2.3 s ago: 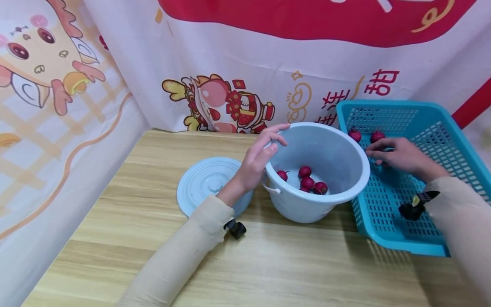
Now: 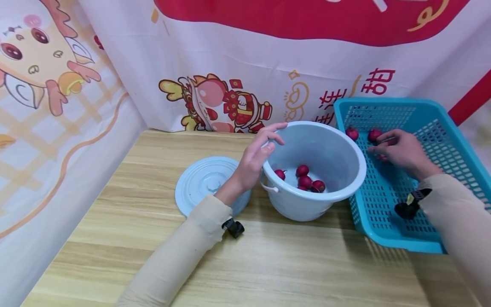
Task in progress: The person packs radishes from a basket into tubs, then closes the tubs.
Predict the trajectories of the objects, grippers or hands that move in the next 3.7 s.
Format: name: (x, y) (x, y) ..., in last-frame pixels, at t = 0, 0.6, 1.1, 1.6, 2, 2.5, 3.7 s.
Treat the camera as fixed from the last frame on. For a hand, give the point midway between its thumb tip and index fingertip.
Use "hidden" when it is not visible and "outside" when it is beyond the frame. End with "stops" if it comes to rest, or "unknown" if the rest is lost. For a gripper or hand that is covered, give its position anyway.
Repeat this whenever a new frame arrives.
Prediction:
red radish: (374, 136) (373, 139) (368, 141) (356, 115) (316, 141) (314, 150) (293, 182)
right hand: (371, 143) (368, 137) (363, 138) (350, 113) (312, 138) (307, 150) (347, 105)

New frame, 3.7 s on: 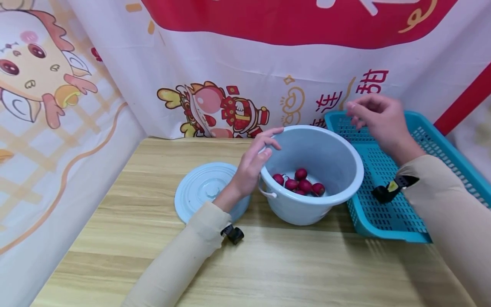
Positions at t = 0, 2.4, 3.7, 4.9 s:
red radish: hidden (360, 147) (314, 137) (309, 153)
right hand: (342, 106) (347, 153) (306, 137) (301, 156)

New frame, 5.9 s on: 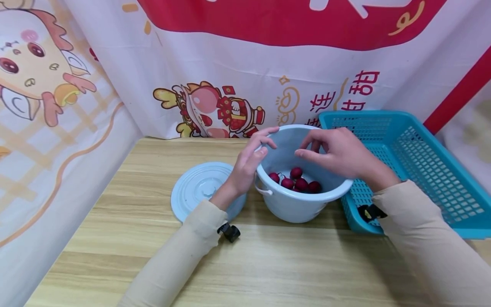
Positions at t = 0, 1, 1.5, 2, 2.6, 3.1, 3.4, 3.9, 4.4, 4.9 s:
red radish: hidden (351, 151) (351, 151) (353, 152) (353, 146) (343, 103) (307, 128) (297, 147) (297, 153) (287, 174)
right hand: (296, 154) (350, 124) (347, 147) (347, 154) (344, 148) (337, 104) (302, 128) (293, 149) (292, 156) (294, 145)

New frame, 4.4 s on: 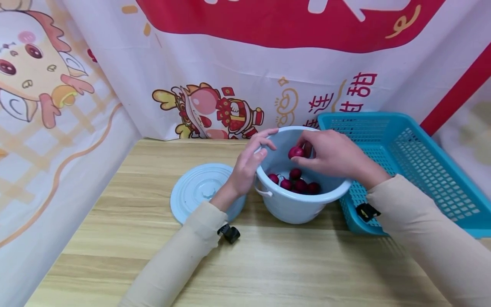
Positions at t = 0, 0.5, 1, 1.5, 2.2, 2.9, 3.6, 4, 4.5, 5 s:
red radish: (296, 153) (287, 174) (287, 174) (287, 174) (287, 174) (287, 174) (287, 174) (287, 174) (287, 174) hidden
round light blue lid: (207, 193) (207, 193) (207, 193) (207, 193) (207, 193) (207, 193) (208, 196) (206, 197) (191, 179) (239, 142)
right hand: (291, 156) (293, 146) (294, 150) (294, 151) (268, 136) (204, 158) (218, 182) (219, 180) (204, 164) (260, 124)

